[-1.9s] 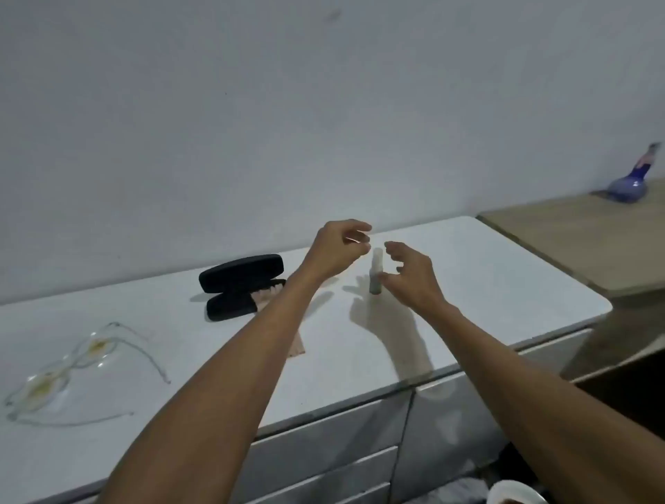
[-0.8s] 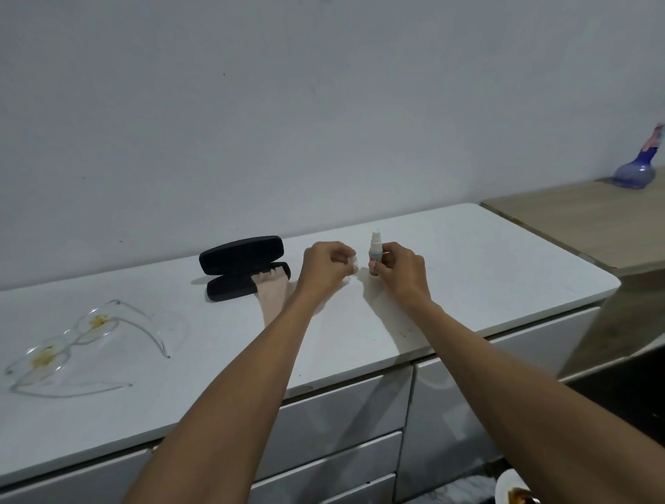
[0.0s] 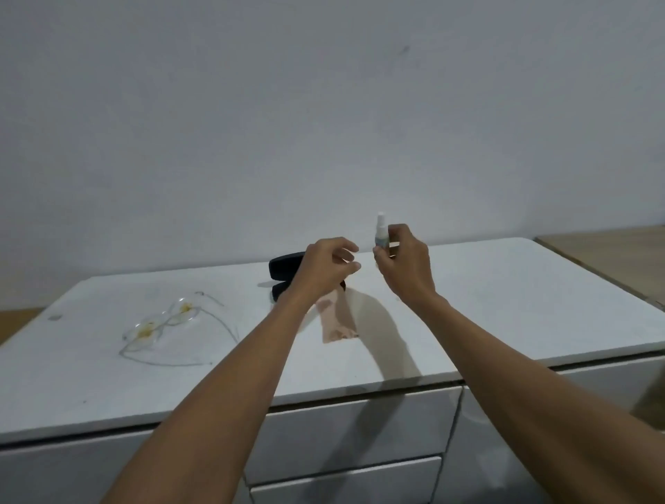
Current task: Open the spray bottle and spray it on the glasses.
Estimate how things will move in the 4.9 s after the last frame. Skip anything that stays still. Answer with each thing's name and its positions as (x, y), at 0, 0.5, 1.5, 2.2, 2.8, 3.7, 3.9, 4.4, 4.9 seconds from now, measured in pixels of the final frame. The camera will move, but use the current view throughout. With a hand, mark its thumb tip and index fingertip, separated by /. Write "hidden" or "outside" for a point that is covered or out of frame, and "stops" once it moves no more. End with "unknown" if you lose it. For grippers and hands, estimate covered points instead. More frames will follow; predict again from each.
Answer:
small spray bottle: (381, 237) (206, 258) (251, 261) (199, 294) (176, 285) (134, 300) (153, 291) (205, 283) (186, 284)
clear-framed glasses: (166, 320) (166, 320) (157, 317) (157, 281) (153, 278) (151, 275) (149, 276) (139, 255) (146, 252)
left hand: (356, 266)/(355, 255) (148, 323)/(158, 307) (117, 323)/(115, 315) (103, 302)/(98, 294) (93, 297)/(90, 289) (91, 292)/(85, 285) (89, 292)/(81, 285) (73, 277)/(63, 272) (82, 272)/(71, 266)
right hand: (379, 247)/(385, 234) (211, 271)/(202, 228) (256, 276)/(253, 234) (197, 293)/(192, 272) (177, 280)/(165, 251) (140, 289)/(126, 270) (161, 282)/(151, 261) (208, 266)/(203, 253) (190, 264)/(182, 254)

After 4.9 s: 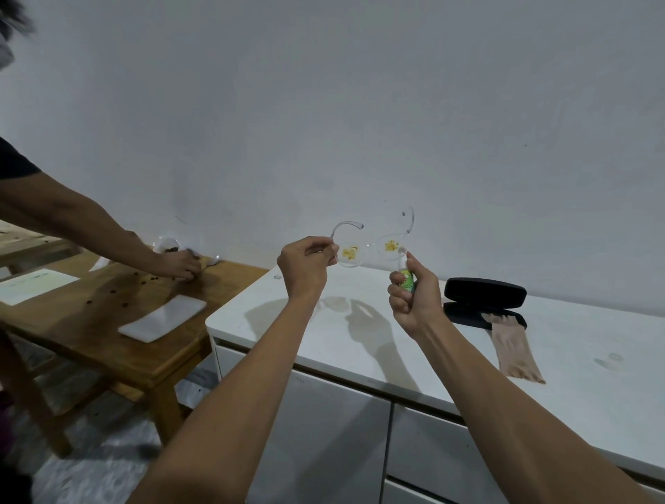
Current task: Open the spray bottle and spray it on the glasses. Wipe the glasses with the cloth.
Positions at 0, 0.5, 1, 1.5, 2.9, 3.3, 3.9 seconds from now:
small spray bottle: (405, 277) (376, 282) (552, 297) outside stops
clear-framed glasses: (371, 245) (373, 245) (390, 269) (432, 280) (421, 290) (417, 284) (433, 279)
beige cleaning cloth: (514, 348) (514, 348) (514, 348) (514, 348) (511, 339) (468, 320) (443, 286)
left hand: (335, 249)/(332, 244) (335, 249)/(332, 244) (354, 271)/(355, 265) (395, 279)/(396, 275) (385, 290)/(385, 285) (383, 283)/(383, 280) (392, 278)/(393, 274)
right hand: (404, 263)/(400, 253) (373, 268)/(368, 261) (544, 285)/(554, 279) (656, 355)/outside (508, 360)/(502, 363) (474, 309)/(472, 306) (456, 268)/(459, 263)

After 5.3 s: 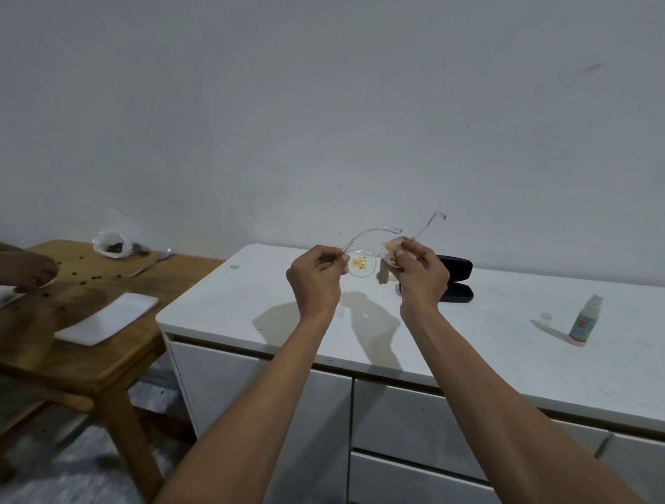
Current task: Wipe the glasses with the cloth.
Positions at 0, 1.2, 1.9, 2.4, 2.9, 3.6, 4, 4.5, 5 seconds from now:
clear-framed glasses: (380, 258) (380, 274) (387, 265) (390, 266) (371, 282) (384, 271) (383, 277) (382, 277) (374, 280)
beige cleaning cloth: (392, 256) (389, 280) (392, 266) (405, 266) (383, 297) (385, 278) (397, 283) (398, 289) (392, 294)
left hand: (343, 259)/(343, 257) (344, 275)/(343, 273) (352, 269)/(354, 269) (353, 269)/(353, 269) (337, 277)/(337, 275) (351, 269)/(352, 269) (347, 279)/(348, 277) (345, 276)/(347, 276) (336, 278)/(340, 279)
right hand: (399, 258)/(402, 244) (395, 277)/(393, 267) (397, 263)/(397, 254) (408, 261)/(409, 252) (391, 288)/(387, 282) (393, 271)/(391, 263) (405, 277)/(402, 270) (403, 280)/(399, 273) (400, 285)/(396, 289)

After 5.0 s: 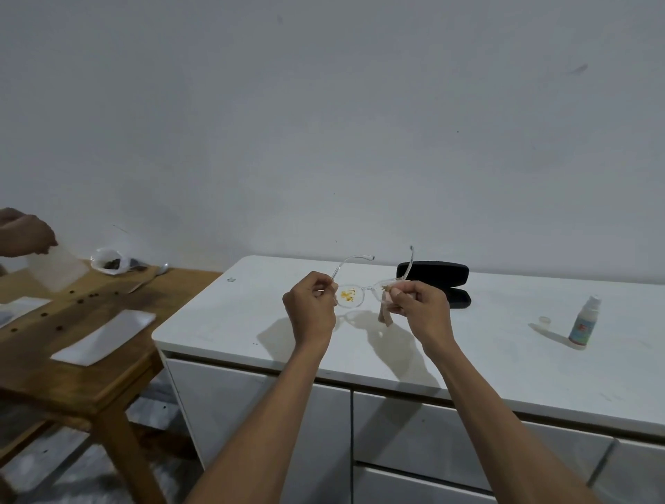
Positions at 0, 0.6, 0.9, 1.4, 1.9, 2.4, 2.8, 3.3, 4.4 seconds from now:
clear-framed glasses: (369, 290) (374, 272) (369, 261) (373, 258) (363, 265) (376, 254) (378, 256) (386, 259) (381, 262)
beige cleaning cloth: (388, 302) (351, 286) (352, 271) (353, 280) (346, 279) (362, 273) (363, 266) (367, 273) (363, 272)
left hand: (330, 289)/(334, 290) (337, 279)/(340, 280) (331, 272)/(337, 269) (337, 269)/(338, 270) (329, 274)/(332, 275) (344, 265)/(342, 270) (343, 268)/(344, 270) stops
right hand: (395, 294)/(391, 298) (355, 283)/(350, 280) (342, 273)/(342, 266) (361, 270)/(359, 266) (346, 286)/(342, 279) (369, 264)/(365, 263) (356, 273)/(352, 268) (369, 270)/(366, 271) (358, 271)/(356, 267)

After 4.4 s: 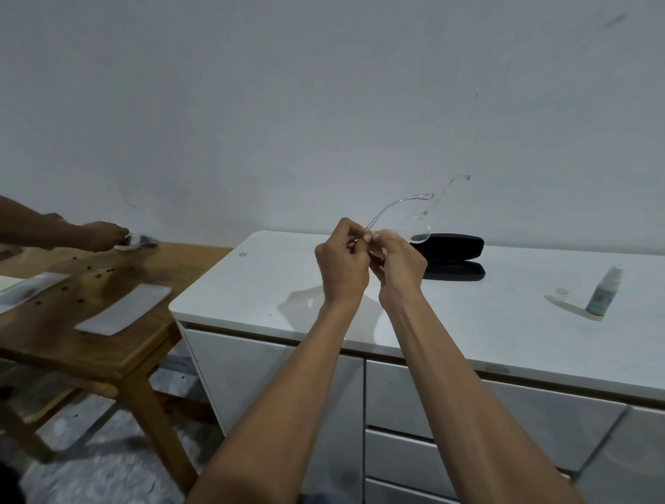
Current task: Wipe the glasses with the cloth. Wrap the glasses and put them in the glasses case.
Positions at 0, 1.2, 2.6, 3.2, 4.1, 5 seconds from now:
clear-framed glasses: (396, 232) (318, 242) (302, 273) stops
beige cleaning cloth: (377, 243) (395, 258) (414, 249) (490, 245) (486, 250) (487, 267)
left hand: (360, 239)/(363, 240) (290, 256)/(289, 257) (406, 210)/(398, 209) (458, 216)/(454, 214) (455, 229)/(447, 221) (438, 253)/(432, 250)
right hand: (372, 242)/(370, 238) (394, 258)/(404, 238) (418, 212)/(423, 214) (496, 204)/(497, 202) (508, 202)/(510, 202) (516, 227)/(519, 226)

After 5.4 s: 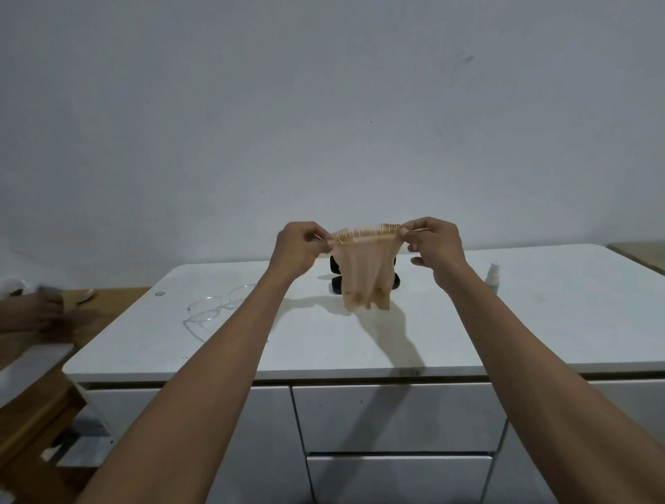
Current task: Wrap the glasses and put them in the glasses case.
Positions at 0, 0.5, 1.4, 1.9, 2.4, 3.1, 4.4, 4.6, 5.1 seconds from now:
clear-framed glasses: (222, 303) (222, 303) (222, 303) (222, 303) (222, 303) (224, 303) (355, 320) (358, 321) (360, 324)
beige cleaning cloth: (367, 266) (360, 328) stops
left hand: (330, 247)/(329, 246) (326, 356)/(331, 349) (331, 302)/(329, 295) (355, 337)/(343, 305) (298, 311)/(288, 293) (203, 335)/(205, 329) (327, 296)/(327, 291) (327, 299)/(326, 293) (302, 300)/(314, 295)
right hand: (402, 233)/(404, 234) (391, 336)/(396, 346) (381, 305)/(376, 302) (366, 339)/(369, 308) (320, 313)/(317, 294) (278, 310)/(263, 304) (402, 289)/(390, 284) (402, 291)/(389, 284) (415, 296)/(400, 286)

